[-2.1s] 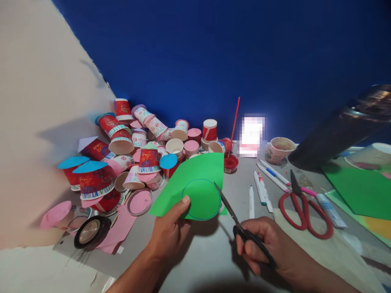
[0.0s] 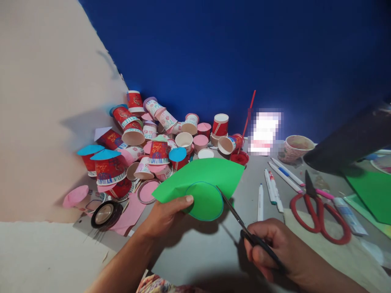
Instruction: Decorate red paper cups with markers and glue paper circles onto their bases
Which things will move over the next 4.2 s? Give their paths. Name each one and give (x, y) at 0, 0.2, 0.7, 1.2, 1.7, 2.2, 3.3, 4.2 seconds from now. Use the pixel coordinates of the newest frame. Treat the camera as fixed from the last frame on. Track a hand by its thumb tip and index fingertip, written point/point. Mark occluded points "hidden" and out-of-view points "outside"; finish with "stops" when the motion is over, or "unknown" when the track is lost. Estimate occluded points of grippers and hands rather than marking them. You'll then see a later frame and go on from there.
black-handled scissors: (245, 230) (245, 231) (244, 232) (244, 236) (244, 238) (244, 238) (244, 240) (244, 242)
green paper sheet: (203, 173) (205, 175) (204, 172) (203, 173) (205, 176) (205, 177) (209, 182) (212, 185)
green paper circle: (205, 202) (205, 204) (203, 208) (199, 208) (199, 211) (200, 212) (199, 217) (198, 220)
left hand: (194, 196)/(200, 180) (195, 199)/(203, 184) (190, 192)/(190, 169) (190, 189)/(190, 169) (192, 192)/(190, 165) (191, 192)/(192, 170) (193, 197)/(196, 181) (194, 199)/(198, 184)
right hand: (251, 252)/(252, 267) (251, 254)/(251, 266) (252, 253)/(252, 267) (249, 259)/(254, 271) (247, 261)/(251, 273) (242, 268)/(251, 275) (242, 269)/(255, 278) (242, 271)/(255, 280)

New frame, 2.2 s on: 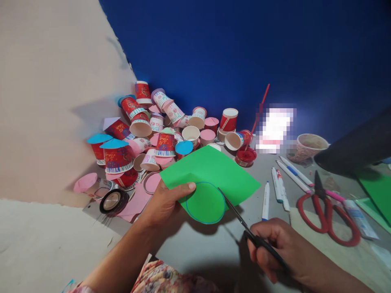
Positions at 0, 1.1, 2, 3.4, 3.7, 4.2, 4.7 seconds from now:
black-handled scissors: (249, 231) (248, 233) (248, 235) (249, 240) (249, 242) (249, 243) (249, 245)
green paper sheet: (213, 169) (216, 174) (219, 178) (222, 189) (223, 191) (223, 193) (222, 196)
green paper circle: (206, 203) (205, 208) (204, 210) (201, 218) (202, 220) (201, 221) (199, 224)
left hand: (198, 183)/(199, 162) (200, 188)/(203, 173) (202, 190)/(205, 176) (208, 202)/(216, 193) (209, 204)/(218, 198) (208, 206)/(217, 200) (207, 208)/(217, 202)
right hand: (246, 258)/(254, 266) (247, 260)/(257, 270) (246, 261)/(258, 271) (247, 271)/(255, 277) (249, 272)/(256, 279) (251, 273)/(259, 281) (248, 276)/(258, 283)

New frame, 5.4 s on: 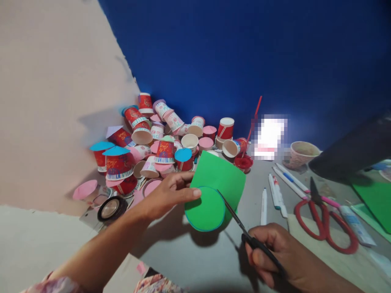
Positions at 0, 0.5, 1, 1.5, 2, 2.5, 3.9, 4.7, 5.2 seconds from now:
black-handled scissors: (246, 234) (245, 225) (246, 225) (245, 226) (246, 232) (246, 236) (248, 246) (248, 248) (247, 245)
green paper sheet: (222, 177) (229, 173) (231, 174) (232, 178) (235, 183) (234, 190) (233, 205) (232, 212) (235, 212)
green paper circle: (205, 209) (209, 199) (209, 198) (208, 201) (207, 206) (205, 212) (201, 221) (199, 221) (204, 222)
left hand: (206, 194)/(211, 188) (216, 189)/(214, 196) (214, 189)/(213, 197) (214, 193)/(214, 198) (213, 200)/(211, 203) (211, 205)/(209, 209) (208, 218)/(206, 219) (207, 221)/(203, 220) (209, 220)/(204, 226)
right hand: (250, 253)/(257, 270) (248, 242)/(251, 259) (250, 239)/(253, 261) (249, 243)/(251, 262) (248, 250)/(252, 267) (250, 254)/(253, 273) (249, 265)/(260, 283) (247, 268)/(264, 286) (250, 266)/(253, 283)

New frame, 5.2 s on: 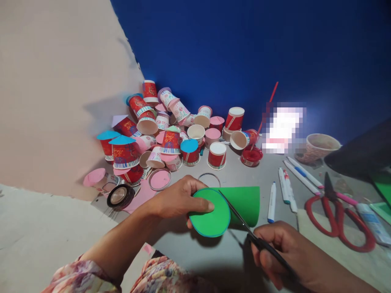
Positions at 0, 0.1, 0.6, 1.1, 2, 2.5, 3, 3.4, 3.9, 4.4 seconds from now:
green paper sheet: (243, 204) (243, 205) (244, 210) (244, 215) (244, 218) (242, 224) (240, 224) (240, 224) (238, 228) (234, 234)
green paper circle: (210, 212) (210, 212) (208, 213) (208, 214) (208, 212) (208, 216) (205, 210) (205, 213) (203, 215) (204, 219)
left hand: (215, 210)/(209, 216) (215, 210)/(210, 215) (215, 211)/(208, 215) (214, 213)/(206, 214) (216, 211)/(207, 215) (215, 216)/(204, 217) (215, 197)/(205, 207) (215, 201)/(204, 210) (214, 203)/(202, 210) (216, 210)/(201, 216)
right hand: (257, 257)/(257, 272) (257, 256)/(257, 272) (255, 252)/(259, 273) (250, 253)/(262, 274) (257, 252)/(262, 274) (250, 256)/(264, 277) (255, 252)/(265, 276) (254, 252)/(260, 274) (247, 257)/(262, 277) (247, 254)/(267, 273)

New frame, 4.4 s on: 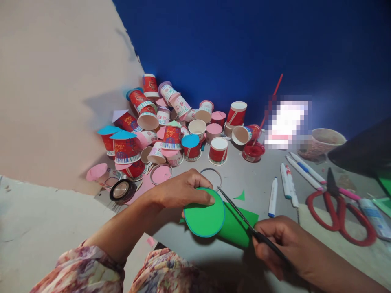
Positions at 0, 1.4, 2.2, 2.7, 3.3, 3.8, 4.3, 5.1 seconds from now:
black-handled scissors: (254, 232) (256, 191) (245, 196) (239, 207) hidden hidden hidden (246, 198)
green paper circle: (204, 212) (239, 201) (238, 205) (241, 226) (237, 199) (242, 202) stops
left hand: (216, 203)/(201, 209) (242, 198)/(244, 197) (240, 202)/(240, 201) (244, 220)/(234, 219) (243, 195)/(240, 200) (251, 211)/(243, 212) (252, 211)/(243, 217) (253, 210)/(245, 219)
right hand: (246, 246)/(265, 264) (261, 204)/(261, 208) (252, 212)/(244, 201) (246, 218)/(246, 210) (249, 208)/(244, 197) (248, 206)/(255, 212) (247, 205)/(247, 200) (246, 204)/(248, 208)

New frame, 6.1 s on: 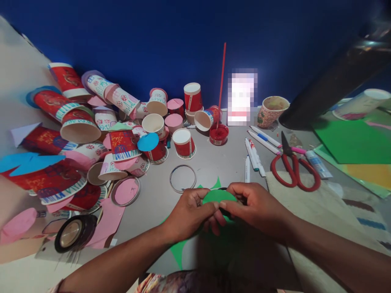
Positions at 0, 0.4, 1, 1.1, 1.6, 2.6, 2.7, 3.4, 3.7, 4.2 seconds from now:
black-handled scissors: (221, 189) (221, 189) (221, 189) (221, 189) (221, 189) (221, 189) (221, 189) (221, 189) (217, 200) (222, 189)
green paper circle: (219, 200) (219, 200) (219, 200) (221, 201) (222, 205) (215, 195) (216, 196) (208, 186) (193, 176) (174, 165)
left hand: (227, 205)/(223, 214) (224, 214)/(223, 215) (220, 214)/(220, 217) (221, 214)/(220, 215) (223, 214)/(219, 217) (224, 207)/(220, 207) (225, 210)/(222, 204) (207, 190)/(203, 197) (191, 177)/(190, 185) (170, 167)/(173, 171)
right hand: (221, 203)/(236, 210) (219, 207)/(230, 212) (223, 213)/(228, 213) (224, 212)/(227, 210) (232, 215)/(223, 203) (231, 197)/(227, 196) (233, 196)/(227, 197) (229, 193)/(228, 192) (224, 203)/(224, 201) (221, 206)/(220, 199)

